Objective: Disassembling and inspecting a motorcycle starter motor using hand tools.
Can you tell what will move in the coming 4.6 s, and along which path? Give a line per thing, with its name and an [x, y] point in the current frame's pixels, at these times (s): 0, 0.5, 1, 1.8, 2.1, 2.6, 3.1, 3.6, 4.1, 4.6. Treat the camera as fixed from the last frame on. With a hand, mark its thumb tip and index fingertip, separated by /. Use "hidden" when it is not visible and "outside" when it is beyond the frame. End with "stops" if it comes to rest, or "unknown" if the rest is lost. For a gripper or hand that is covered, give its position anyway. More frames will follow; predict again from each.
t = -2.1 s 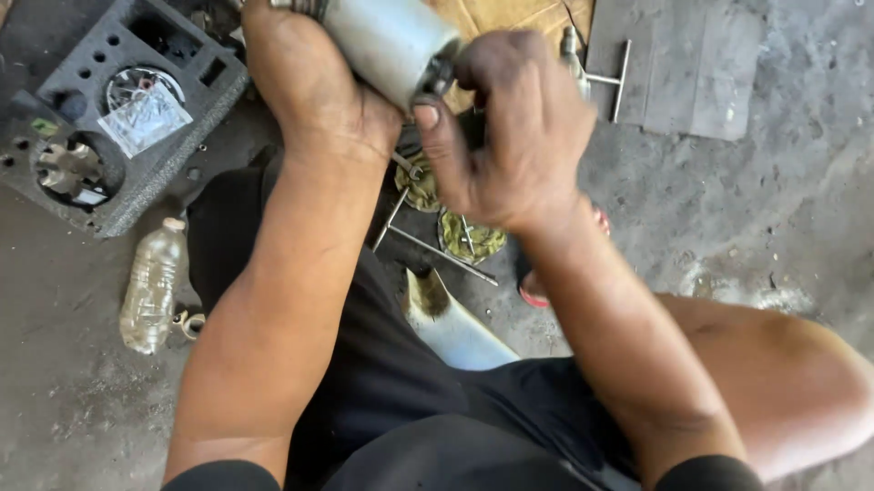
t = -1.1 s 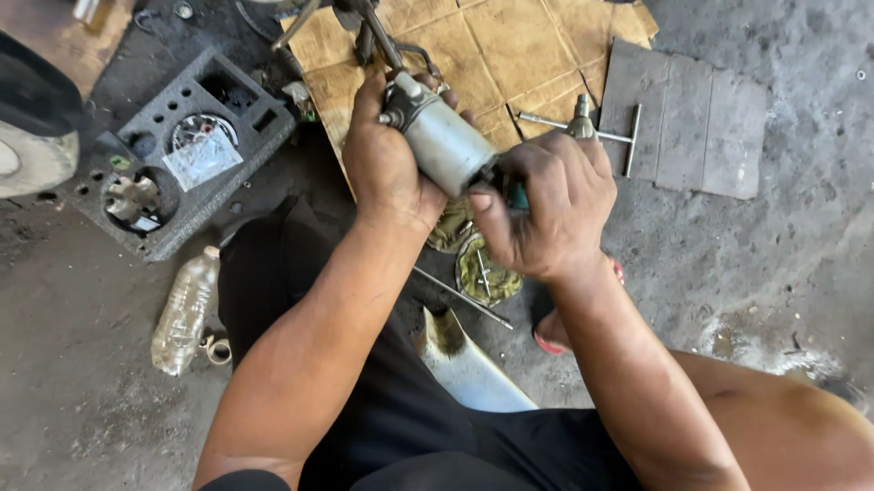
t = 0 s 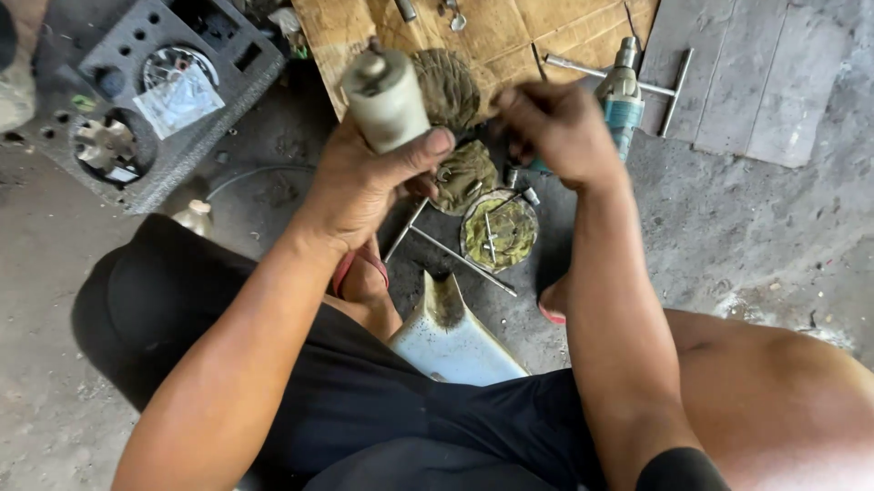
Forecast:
silver cylindrical starter motor: [386, 101] [414, 125] [438, 121] [476, 131] [467, 130] [480, 132] [477, 135] [476, 136] [483, 149] [499, 155]
long dark motor bolt: hidden [520, 193] [524, 143] [505, 182] [459, 188] hidden hidden hidden hidden [523, 177]
left hand: [441, 146]/[430, 119] [465, 141]/[423, 105] [480, 138]/[444, 87] [520, 169]/[480, 112] [503, 164]/[474, 113] [525, 172]/[495, 118] [522, 172]/[491, 122] [524, 176]/[494, 123] [519, 190]/[498, 137] [522, 197]/[505, 151]
right hand: [501, 102]/[493, 110] [507, 201]/[527, 204] [510, 151]/[528, 132] [511, 185]/[552, 159] [452, 193]/[462, 170] [500, 181]/[493, 178] [499, 186]/[483, 177] [497, 185]/[482, 177] [508, 192]/[505, 193] [538, 220]/[558, 190]

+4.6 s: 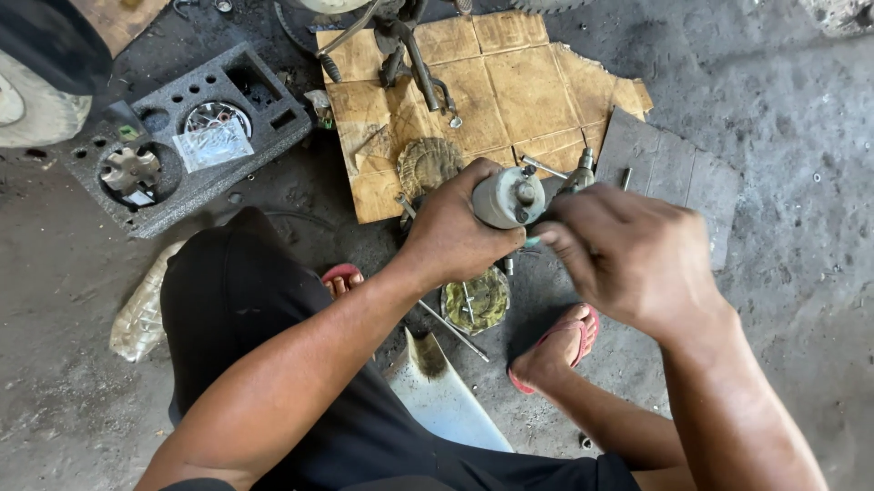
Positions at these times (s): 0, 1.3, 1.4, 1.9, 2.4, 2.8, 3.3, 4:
silver cylindrical starter motor: [507, 198] [497, 196] [494, 195] [488, 194] [489, 195] [477, 187] [477, 189] [460, 185]
long dark motor bolt: [523, 215] hidden hidden hidden hidden hidden hidden [470, 203]
left hand: [521, 230]/[511, 195] [519, 230]/[511, 191] [521, 227]/[509, 188] [507, 219]/[494, 192] [500, 220]/[492, 185] [492, 215]/[490, 181] [496, 215]/[490, 186] [482, 208]/[466, 180]
right hand: [542, 231]/[554, 215] [542, 212]/[525, 196] [550, 216]/[521, 194] [497, 212]/[533, 232] [509, 211]/[537, 228] [492, 212]/[530, 213] [496, 206]/[528, 208] [463, 300]/[468, 287]

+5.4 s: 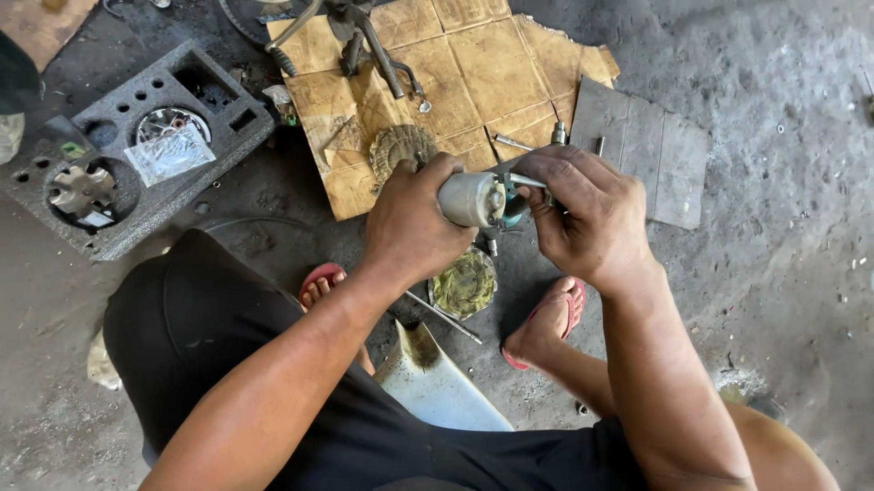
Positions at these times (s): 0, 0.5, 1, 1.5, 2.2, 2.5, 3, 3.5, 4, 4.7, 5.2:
silver cylindrical starter motor: [470, 199] [466, 199] [471, 198] [469, 198] [471, 198] [486, 185] [529, 184] [571, 185] [576, 186] [567, 173] [549, 217]
small T-handle socket wrench: [522, 181] [506, 176] [541, 154] [593, 154] [530, 188] [562, 178] [620, 157] [668, 178] [666, 176] [666, 151] [646, 208]
long dark motor bolt: hidden hidden hidden hidden [497, 216] [520, 215] [557, 213] [592, 211] [591, 205] [591, 196] [574, 218]
left hand: [470, 224]/[463, 176] [466, 222]/[459, 174] [479, 223]/[466, 174] [481, 223]/[466, 176] [467, 222]/[464, 177] [477, 208]/[475, 158] [529, 217]/[521, 164] [574, 219]/[575, 168] [574, 218]/[573, 170] [568, 210]/[570, 162] [549, 256]/[557, 198]
right hand: [514, 181]/[515, 171] [503, 175]/[522, 173] [582, 167]/[566, 149] [576, 176]/[587, 167] [545, 170]/[531, 175] [570, 165]/[566, 227] [622, 233]/[634, 247] [708, 217]/[636, 195] [720, 184]/[666, 130] [661, 185]/[655, 108] [661, 205]/[632, 191]

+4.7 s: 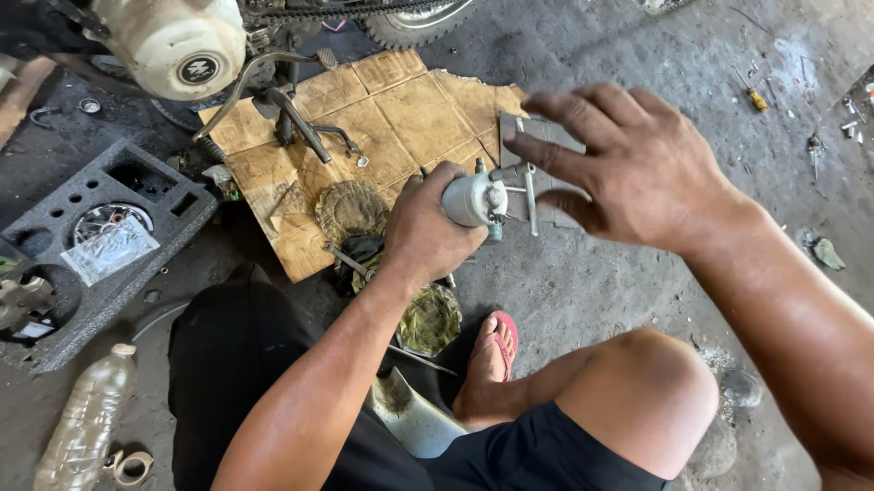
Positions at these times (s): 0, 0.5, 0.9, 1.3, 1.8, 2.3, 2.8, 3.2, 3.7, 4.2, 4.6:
silver cylindrical starter motor: [472, 200] [466, 241] [460, 233] [470, 282] [460, 286] [488, 315] [473, 350] [463, 320] [449, 288] [452, 294] [456, 291]
small T-handle socket wrench: [526, 172] [520, 221] [531, 211] [534, 272] [514, 271] [548, 299] [547, 363] [515, 321] [524, 341] [498, 327] [493, 307]
long dark motor bolt: [497, 217] [487, 238] [478, 255] hidden hidden hidden [487, 377] [477, 343] [466, 302] hidden hidden
left hand: [481, 232]/[472, 191] [473, 276]/[470, 224] [468, 261]/[462, 222] [476, 303]/[477, 265] [469, 307]/[470, 271] [489, 329]/[493, 286] [474, 370]/[480, 326] [469, 342]/[461, 299] [465, 306]/[452, 272] stops
right hand: [539, 199]/[513, 139] [537, 215]/[508, 208] [564, 185]/[562, 149] [513, 224]/[556, 275] [542, 330]/[555, 299] [549, 290]/[584, 319] [556, 329]/[529, 312] [524, 318]/[517, 278] [537, 319]/[517, 302] [508, 334]/[485, 317] [504, 327]/[488, 282]

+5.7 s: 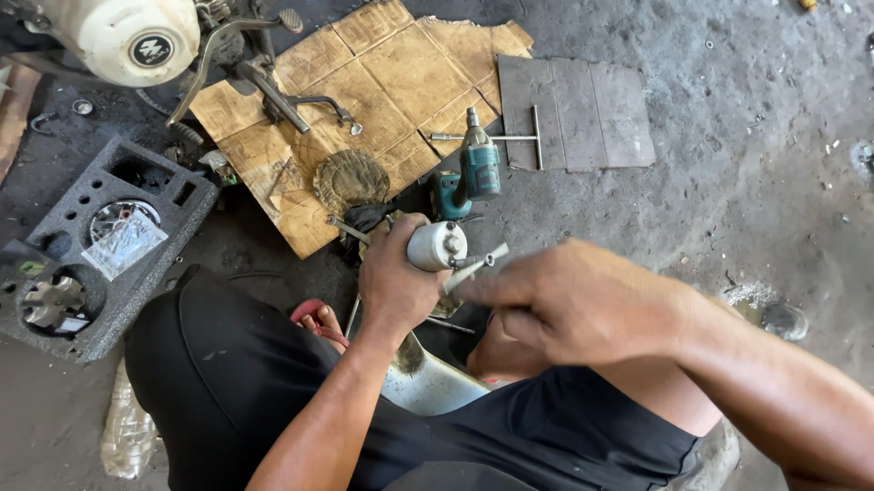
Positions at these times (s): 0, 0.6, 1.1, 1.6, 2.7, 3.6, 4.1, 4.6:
silver cylindrical starter motor: [436, 247] [431, 243] [423, 236] [430, 243] [400, 218] [389, 39] [388, 17] [380, 24]
small T-handle socket wrench: [479, 263] [475, 260] [468, 246] [471, 252] hidden [488, 30] outside outside
left hand: [448, 272]/[428, 231] [441, 261]/[424, 228] [438, 254]/[419, 220] [438, 264]/[423, 224] [424, 219]/[397, 196] [390, 79]/[372, 12] [393, 44]/outside [395, 56]/[374, 4]
right hand: [508, 316]/[450, 296] [522, 247]/[483, 198] [505, 262]/[460, 201] [515, 242]/[497, 204] [414, 220]/[411, 219] [500, 33]/[495, 10] outside outside/[433, 5]

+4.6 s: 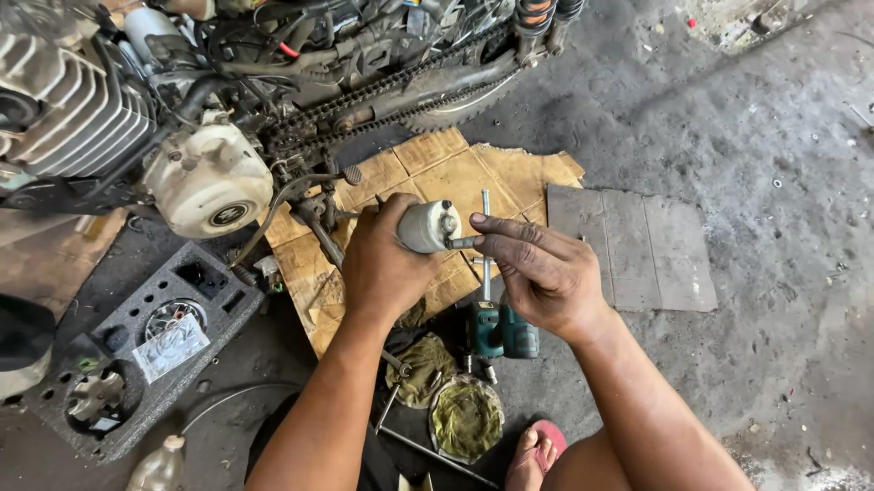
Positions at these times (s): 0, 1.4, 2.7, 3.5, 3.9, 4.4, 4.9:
silver cylindrical starter motor: [426, 226] [440, 224] stops
small T-handle socket wrench: [482, 243] [504, 248] [510, 264] [510, 259] [508, 257] [501, 254] [503, 251]
left hand: [437, 253]/[423, 210] [439, 243]/[433, 198] [438, 243]/[436, 210] [442, 244]/[442, 208] [437, 239]/[440, 205] [436, 236]/[433, 203] [436, 243]/[436, 204]
right hand: [493, 245]/[474, 250] [513, 268]/[493, 243] [509, 276]/[509, 252] [510, 252]/[521, 210] [502, 269]/[498, 245] [503, 281]/[502, 246] [507, 256]/[500, 250]

